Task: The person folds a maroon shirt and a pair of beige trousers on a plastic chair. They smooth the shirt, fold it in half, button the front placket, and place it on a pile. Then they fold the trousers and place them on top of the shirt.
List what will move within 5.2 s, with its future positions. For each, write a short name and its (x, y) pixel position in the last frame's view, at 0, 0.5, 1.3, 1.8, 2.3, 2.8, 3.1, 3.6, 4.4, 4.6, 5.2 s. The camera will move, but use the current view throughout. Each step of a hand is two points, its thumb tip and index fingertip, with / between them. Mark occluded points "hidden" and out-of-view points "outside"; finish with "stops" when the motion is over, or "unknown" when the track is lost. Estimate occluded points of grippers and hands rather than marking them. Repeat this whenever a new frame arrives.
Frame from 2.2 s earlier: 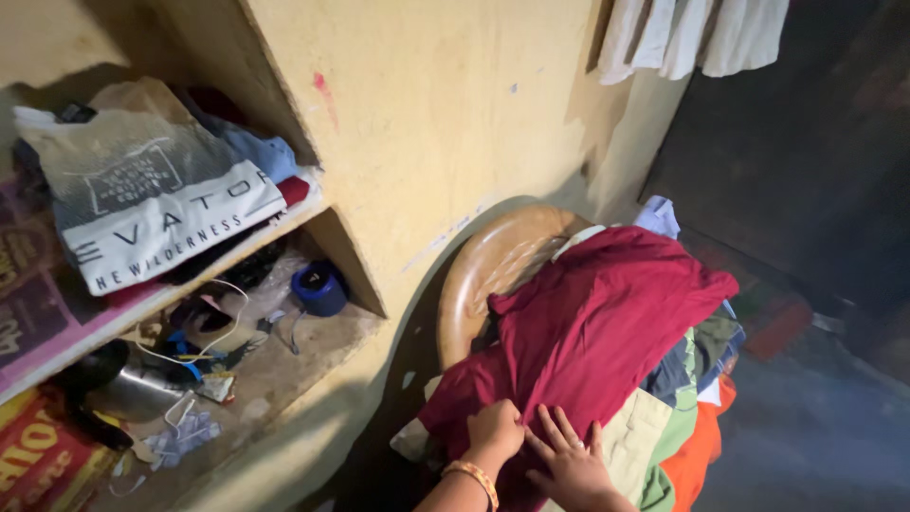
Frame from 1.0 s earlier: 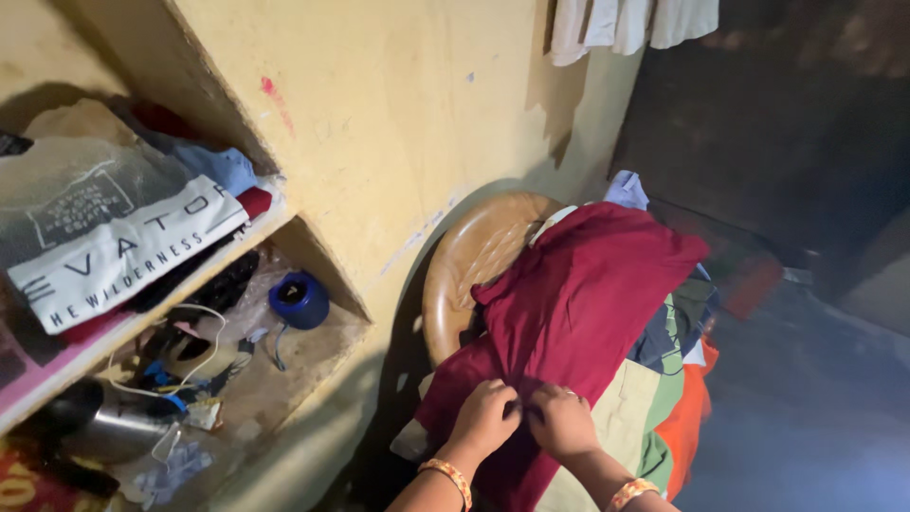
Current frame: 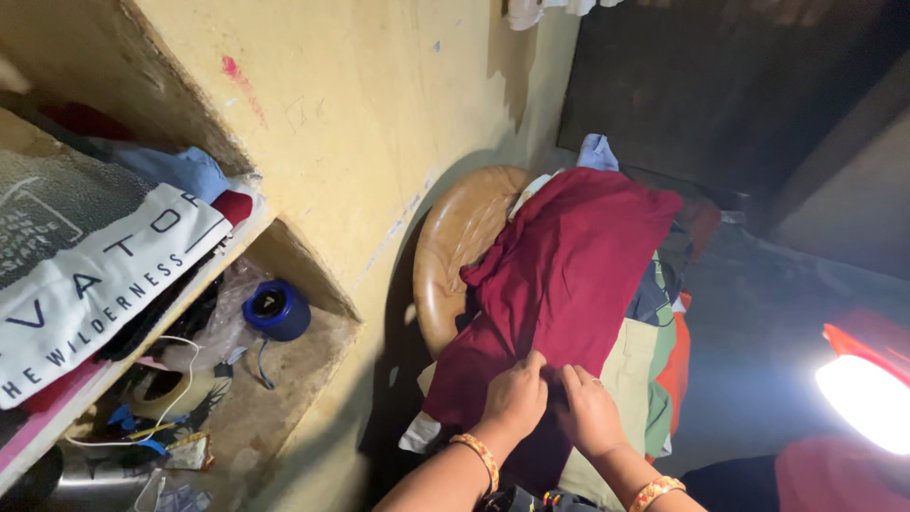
maroon shirt: (557, 296) (556, 291) (561, 294) (566, 284) (567, 287) (561, 275) (563, 275) (576, 276) (588, 276) (585, 273) (605, 272)
left hand: (541, 378)/(539, 364) (530, 402)/(525, 388) (521, 350)/(522, 332) (479, 289)/(483, 280) (483, 294)/(481, 289) (496, 223)/(503, 213) (526, 198)/(531, 186) (538, 276)/(518, 248) (556, 244)/(550, 248) (564, 210)/(545, 219) (578, 219)/(591, 213)
right hand: (558, 401)/(560, 378) (565, 420)/(561, 399) (562, 396)/(545, 336) (575, 384)/(549, 341) (570, 367)/(547, 351) (542, 308)/(544, 304) (536, 222)/(533, 224) (578, 166)/(581, 159) (611, 247)/(637, 244) (604, 248)/(611, 240) (659, 220)/(623, 207)

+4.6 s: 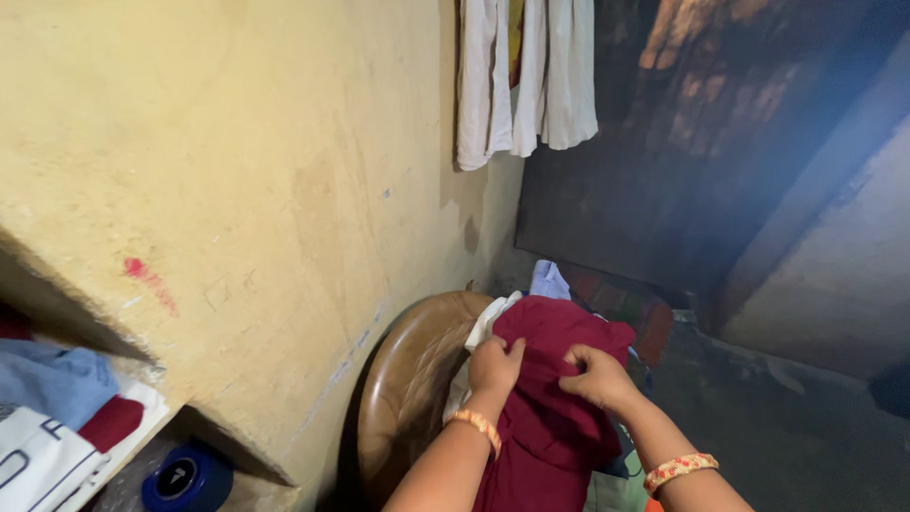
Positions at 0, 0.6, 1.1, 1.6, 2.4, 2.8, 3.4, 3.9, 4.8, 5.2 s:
maroon shirt: (547, 412) (568, 415) (574, 413) (570, 404) (560, 429) (556, 435) (566, 427) (563, 428) (563, 447) (557, 451)
left hand: (524, 341)/(505, 347) (539, 350)/(552, 342) (576, 338)/(568, 305) (515, 433)/(511, 402) (496, 461)/(491, 443) outside/(480, 491) (483, 481)/(463, 471) (465, 509)/outside outside outside
right hand: (566, 385)/(573, 375) (619, 367)/(582, 350) (656, 364)/(642, 337) (661, 356)/(651, 329) (525, 441)/(513, 423) (538, 435)/(533, 424) (503, 450)/(496, 454) (481, 478)/(468, 478) outside outside

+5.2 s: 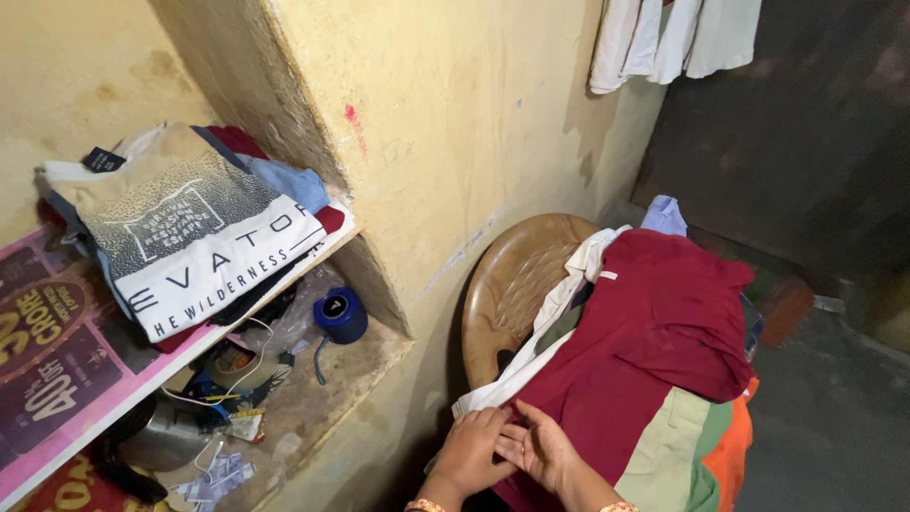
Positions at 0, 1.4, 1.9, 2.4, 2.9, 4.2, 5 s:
maroon shirt: (637, 358) (639, 354) (639, 350) (639, 349) (636, 356) (643, 348) (637, 337)
left hand: (503, 456)/(506, 408) (546, 477)/(560, 464) (545, 445)/(552, 439) (531, 454)/(514, 441) (496, 443)/(496, 438) (640, 386)/(658, 359) (671, 316)/(677, 320)
right hand: (520, 402)/(495, 418) (620, 351)/(632, 339) (619, 357)/(631, 351) (576, 403)/(585, 406) (580, 409)/(586, 413) (708, 367)/(706, 375) (725, 333)/(716, 353)

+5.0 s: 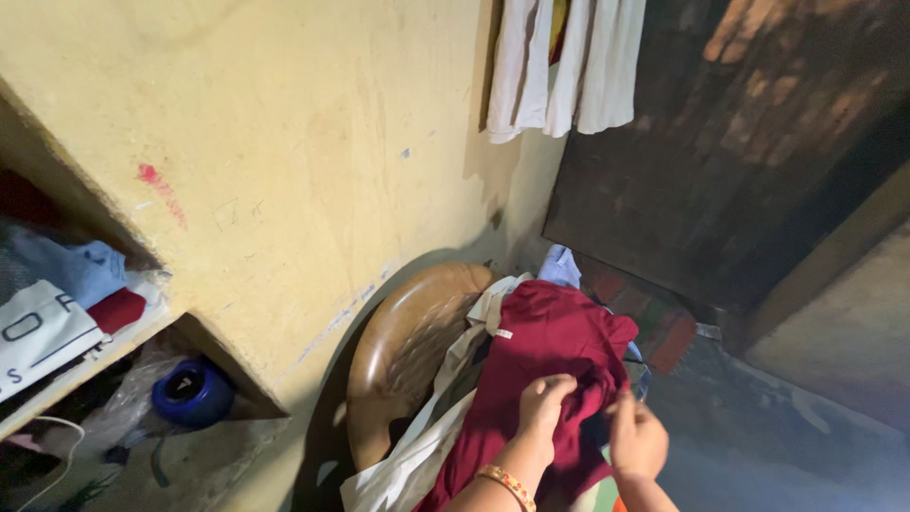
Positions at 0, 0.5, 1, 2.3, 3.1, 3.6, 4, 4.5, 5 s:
maroon shirt: (537, 398) (541, 401) (565, 381) (561, 363) (564, 370) (549, 374) (548, 374) (556, 377) (560, 382)
left hand: (568, 379)/(575, 381) (604, 475)/(583, 454) (538, 380)/(529, 347) (560, 387)/(542, 374) (534, 360)/(531, 361) (521, 356)/(532, 350) (533, 366)/(534, 340) (561, 316)/(563, 321) (591, 345)/(614, 330)
right hand: (620, 393)/(612, 412) (572, 355)/(609, 336) (567, 321)/(559, 304) (560, 300)/(565, 297) (563, 305)/(565, 298) (567, 354)/(558, 364) (563, 365)/(552, 381) (586, 371)/(590, 360) (592, 394)/(592, 381)

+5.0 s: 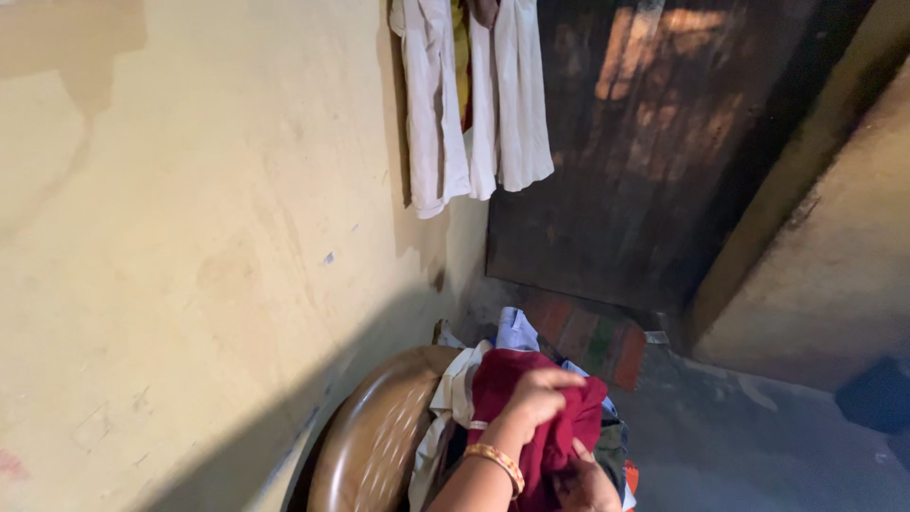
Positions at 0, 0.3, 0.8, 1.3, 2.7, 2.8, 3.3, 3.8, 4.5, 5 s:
maroon shirt: (537, 448) (536, 449) (537, 448) (535, 449) (530, 480) (532, 484) (527, 480) stops
left hand: (561, 405)/(580, 383) (532, 378)/(518, 372) (553, 386)/(542, 390) (532, 409)/(525, 396) (497, 433)/(500, 426) (497, 453)/(498, 450) (481, 498)/(476, 493) (485, 480)/(489, 473) outside outside
right hand: (572, 449)/(569, 433) (575, 452)/(573, 444) (582, 451)/(579, 439) (572, 456)/(578, 452) outside outside outside outside outside/(527, 499) outside

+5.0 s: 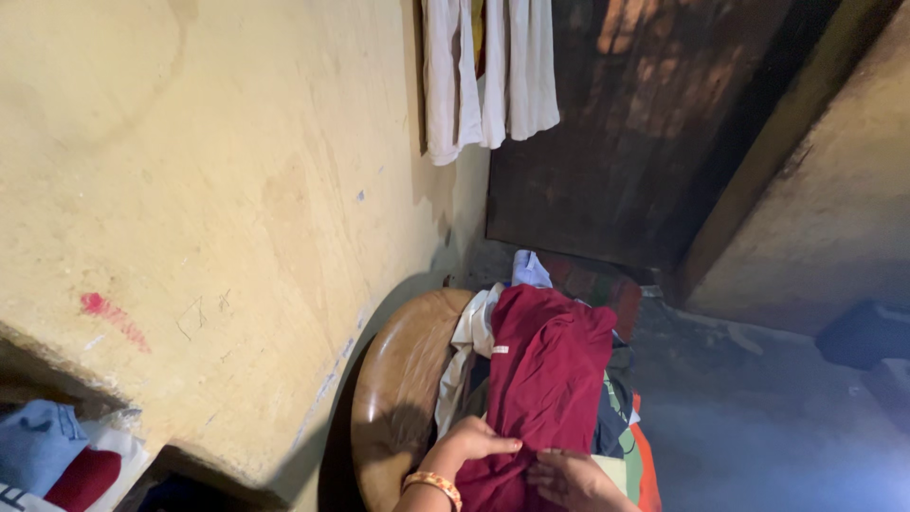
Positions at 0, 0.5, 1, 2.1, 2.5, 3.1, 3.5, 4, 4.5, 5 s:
maroon shirt: (543, 405) (541, 416) (539, 431) (541, 432) (548, 423) (559, 405) (559, 398) (550, 380) stops
left hand: (518, 448)/(498, 450) (510, 419)/(515, 417) (518, 470)/(498, 444) (459, 494)/(456, 472) (526, 435)/(532, 412) (557, 310)/(547, 303) (552, 292)/(541, 300) (569, 339)/(570, 322) (578, 356)/(559, 321) (579, 362)/(563, 324)
right hand: (543, 454)/(535, 456) (549, 436)/(545, 438) (547, 447)/(540, 437) (529, 497)/(548, 485) (563, 448)/(569, 443) (605, 370)/(609, 363) (594, 377)/(593, 378) (586, 374)/(586, 356) (568, 402)/(575, 366) (568, 396)/(575, 364)

